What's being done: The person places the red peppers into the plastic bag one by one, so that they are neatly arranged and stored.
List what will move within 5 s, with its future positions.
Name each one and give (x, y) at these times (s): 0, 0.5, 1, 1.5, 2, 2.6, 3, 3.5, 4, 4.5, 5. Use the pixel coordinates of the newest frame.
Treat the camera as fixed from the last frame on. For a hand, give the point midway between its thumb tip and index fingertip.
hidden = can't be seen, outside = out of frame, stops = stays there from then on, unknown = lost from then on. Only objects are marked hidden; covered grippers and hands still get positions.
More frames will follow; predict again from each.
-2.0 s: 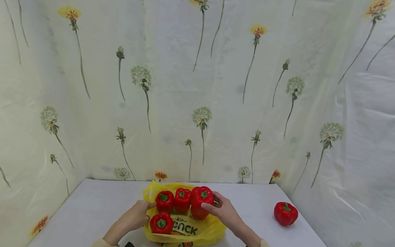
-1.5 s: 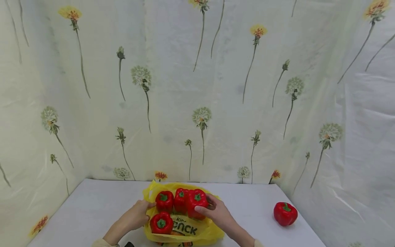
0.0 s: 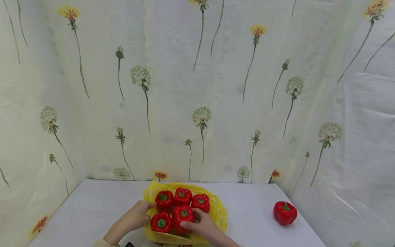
right hand: (193, 211) (192, 213) (190, 211) (188, 212) (192, 213) (201, 215) (208, 212) (213, 210) (217, 209) (222, 210) (234, 208)

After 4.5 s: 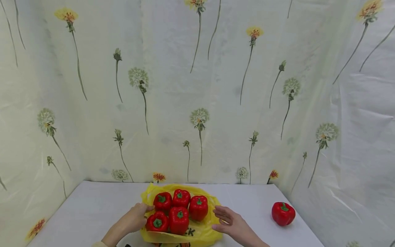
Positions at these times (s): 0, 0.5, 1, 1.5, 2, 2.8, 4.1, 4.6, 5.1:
right hand: (220, 210) (233, 209) (244, 206) (259, 200) (275, 197) (286, 194) (294, 205) (291, 209) (291, 209)

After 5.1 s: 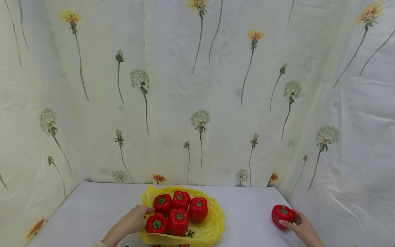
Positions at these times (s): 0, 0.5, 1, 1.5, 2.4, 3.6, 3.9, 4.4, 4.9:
red bell pepper: (283, 217) (283, 217) (283, 216) (283, 216) (277, 215) (262, 209) (257, 208) (253, 206) (250, 205)
right hand: (291, 212) (292, 213) (291, 212) (292, 212) (285, 211) (270, 203) (265, 200) (261, 199) (258, 198)

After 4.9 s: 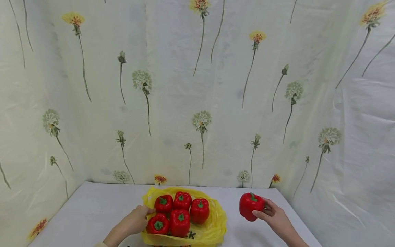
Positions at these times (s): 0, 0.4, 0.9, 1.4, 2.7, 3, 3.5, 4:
red bell pepper: (252, 207) (244, 205) (229, 207) (218, 210) (202, 223) (202, 225) (200, 226) (200, 228)
right hand: (260, 200) (253, 199) (238, 201) (228, 203) (213, 214) (212, 216) (211, 220) (209, 223)

